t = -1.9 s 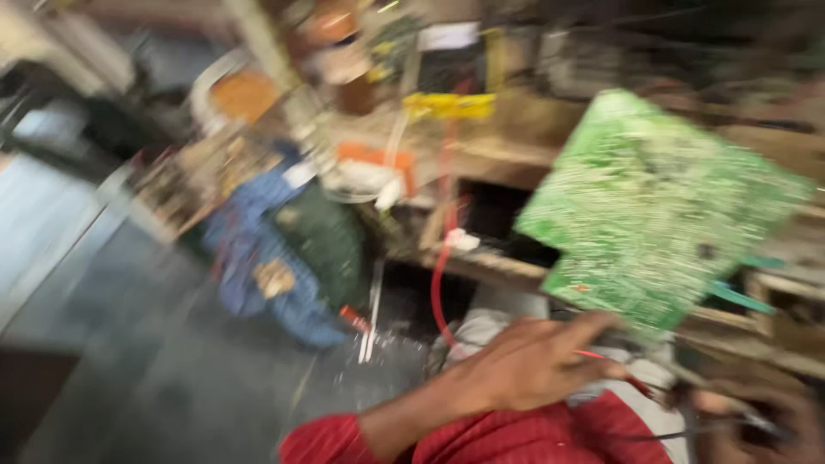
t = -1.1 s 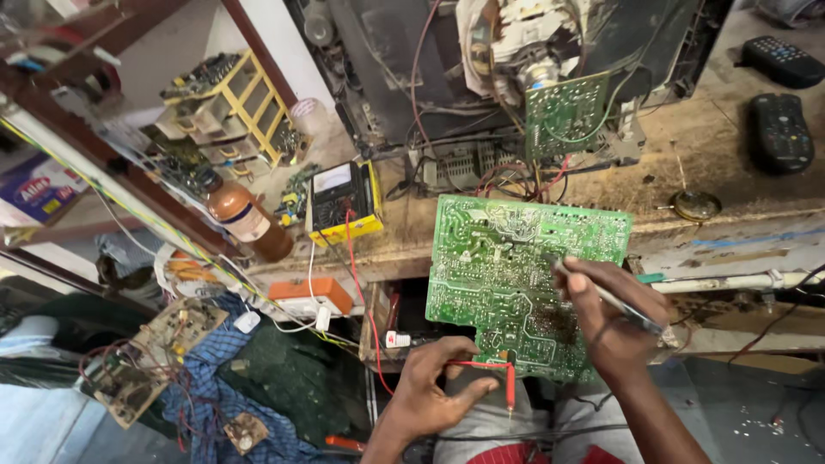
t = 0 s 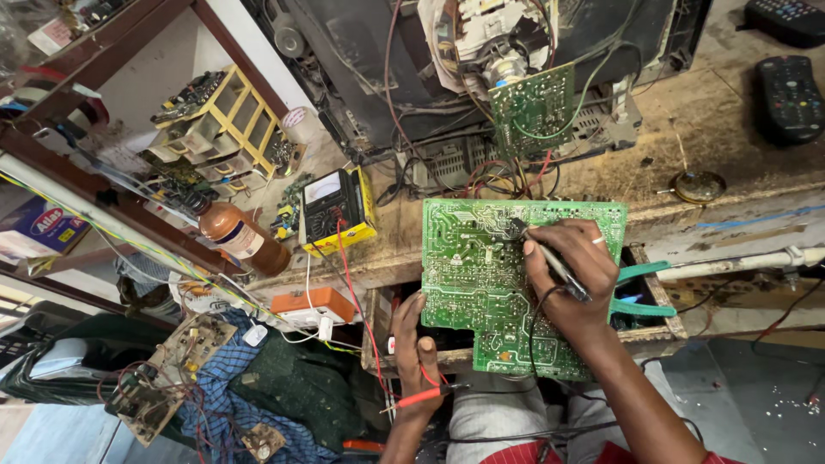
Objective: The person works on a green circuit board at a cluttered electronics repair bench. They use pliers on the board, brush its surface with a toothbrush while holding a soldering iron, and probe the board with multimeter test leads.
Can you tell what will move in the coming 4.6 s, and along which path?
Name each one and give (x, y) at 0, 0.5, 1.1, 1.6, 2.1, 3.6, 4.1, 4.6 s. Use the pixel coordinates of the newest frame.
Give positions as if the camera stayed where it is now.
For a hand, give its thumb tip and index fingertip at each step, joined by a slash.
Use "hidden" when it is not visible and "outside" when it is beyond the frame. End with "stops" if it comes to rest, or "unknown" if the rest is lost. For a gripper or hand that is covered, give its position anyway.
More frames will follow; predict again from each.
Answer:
red multimeter probe: (418, 397) (410, 401) (411, 399) (409, 401) (407, 403) (398, 418) stops
slim metal pen-like tool with black end: (557, 266) (552, 275) (549, 275) (547, 278) (545, 281) (526, 296) stops
right hand: (531, 243)/(535, 231) (526, 250)/(527, 239) (524, 251)/(524, 242) (521, 253)/(521, 242) (520, 256)/(520, 247) (503, 268)/(505, 259) stops

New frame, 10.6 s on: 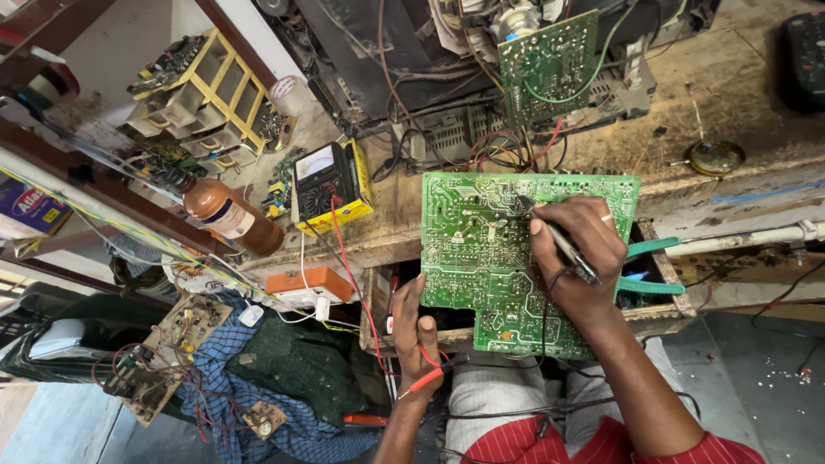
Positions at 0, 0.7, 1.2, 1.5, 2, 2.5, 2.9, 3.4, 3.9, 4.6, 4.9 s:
red multimeter probe: (425, 379) (424, 378) (424, 378) (423, 378) (422, 378) (421, 379) (410, 400) (412, 396) (509, 373) (468, 383) (436, 385)
black multimeter probe: hidden hidden hidden hidden hidden hidden (439, 389) (463, 397) (493, 355) (445, 343) (419, 334)
slim metal pen-like tool with black end: (567, 249) (565, 252) (573, 254) (574, 255) (575, 256) (592, 256) (573, 335) (509, 431) (558, 408) (578, 419) (652, 415)
left hand: (429, 322)/(421, 276) (427, 321)/(419, 276) (426, 320)/(419, 275) (425, 320)/(419, 275) (424, 320)/(418, 275) (424, 321)/(419, 276) (420, 329)/(413, 288) (442, 327)/(450, 296) (498, 363)/(491, 300) (461, 353)/(465, 364) (435, 331)/(445, 354)
right hand: (538, 221)/(542, 210) (536, 225)/(537, 215) (543, 227)/(547, 221) (542, 229)/(546, 221) (542, 228)/(545, 220) (557, 225)/(560, 217) (530, 300)/(526, 276) (454, 419)/(465, 388) (494, 380)/(507, 351) (550, 395)/(542, 373) (608, 380)/(607, 355)

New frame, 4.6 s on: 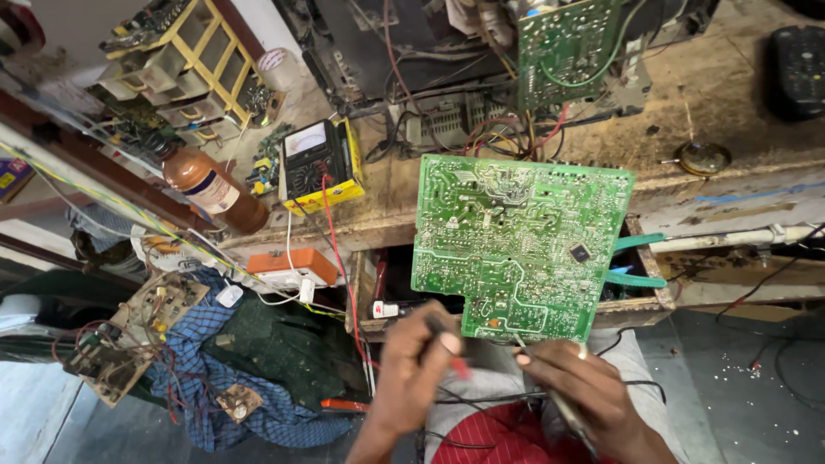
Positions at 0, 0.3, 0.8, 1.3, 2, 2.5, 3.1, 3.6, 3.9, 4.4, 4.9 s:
red multimeter probe: (459, 366) (426, 368) (485, 383) hidden hidden (570, 382) (560, 368) hidden hidden hidden hidden
black multimeter probe: (437, 326) (411, 318) (467, 344) (597, 441) hidden hidden hidden hidden hidden hidden hidden
slim metal pen-like tool with black end: (562, 403) (630, 402) (626, 405) (637, 418) (649, 434) (635, 417) (619, 399) stops
teal-handled pliers: (634, 262) (634, 262) (634, 262) (634, 262) (634, 262) (634, 262) (634, 262) (627, 271) (642, 278) (610, 273) (610, 273)
left hand: (454, 337)/(456, 348) (428, 315)/(435, 338) (503, 354)/(499, 350) outside/(613, 435) (542, 421)/(540, 406) (530, 377)/(522, 374) (542, 381)/(549, 378) (551, 396)/(557, 389) (544, 391)/(551, 378) (538, 385)/(549, 368) (460, 329)/(479, 339)
right hand: (536, 380)/(530, 359) (590, 368)/(591, 344) (590, 364)/(578, 342) (675, 424)/(662, 399) (646, 418)/(631, 388) (604, 391)/(600, 372) (619, 292)/(627, 264) (619, 316)/(639, 299) (621, 303)/(629, 285) (616, 291)/(619, 276) outside

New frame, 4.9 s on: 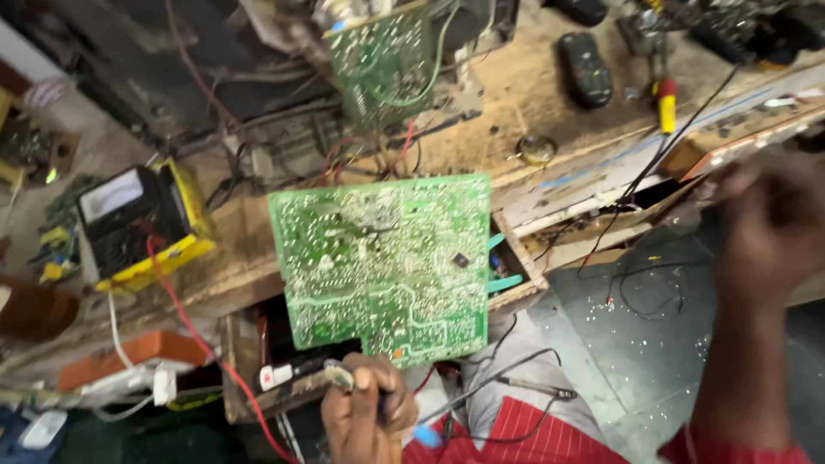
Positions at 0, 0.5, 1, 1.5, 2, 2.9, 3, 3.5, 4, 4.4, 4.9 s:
blue toothbrush: (384, 407) (396, 374) (389, 389) (379, 376) (389, 379) (369, 316) (364, 316) (341, 311) (334, 306) stops
black-handled soldering iron: (715, 43) (701, 40) (756, 49) (634, 195) (631, 196) (601, 144) (600, 146) (518, 221) (478, 221) (474, 221) (467, 214)
left hand: (362, 378)/(386, 381) (369, 353)/(409, 356) (388, 357)/(398, 347) (364, 366)/(378, 330) (378, 360)/(390, 329) (374, 345)/(366, 311) (370, 343)/(362, 308) (346, 336)/(337, 306) (341, 331)/(332, 301) stops
right hand: (740, 190)/(745, 176) (681, 57)/(690, 21) outside/(782, 39) (680, 187)/(664, 197) (667, 188)/(650, 201) (633, 154)/(619, 160) (633, 150)/(614, 155) (565, 227)/(566, 216) (515, 224)/(517, 207) (506, 220)/(511, 205) (493, 217)/(506, 199)

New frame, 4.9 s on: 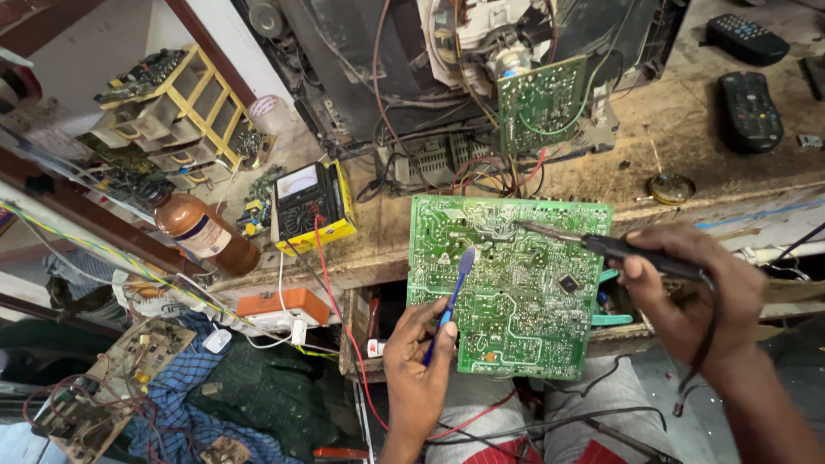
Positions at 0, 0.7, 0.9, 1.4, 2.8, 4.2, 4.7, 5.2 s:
blue toothbrush: (450, 305) (446, 306) (447, 306) (450, 306) (451, 307) (452, 304) (450, 302) (456, 287)
black-handled soldering iron: (603, 245) (591, 247) (593, 257) (618, 242) (599, 262) (599, 258) (617, 244) (618, 244)
left hand: (452, 328)/(447, 299) (449, 327)/(445, 300) (450, 329)/(448, 301) (451, 328)/(449, 301) (453, 327)/(451, 300) (455, 324)/(450, 294) (452, 323)/(447, 293) (453, 307)/(448, 283)
right hand: (628, 254)/(647, 238) (612, 264)/(622, 240) (614, 281)/(629, 258) (662, 247)/(668, 239) (614, 274)/(632, 262) (616, 264)/(640, 259) (652, 243)/(649, 248) (653, 247)/(652, 254)

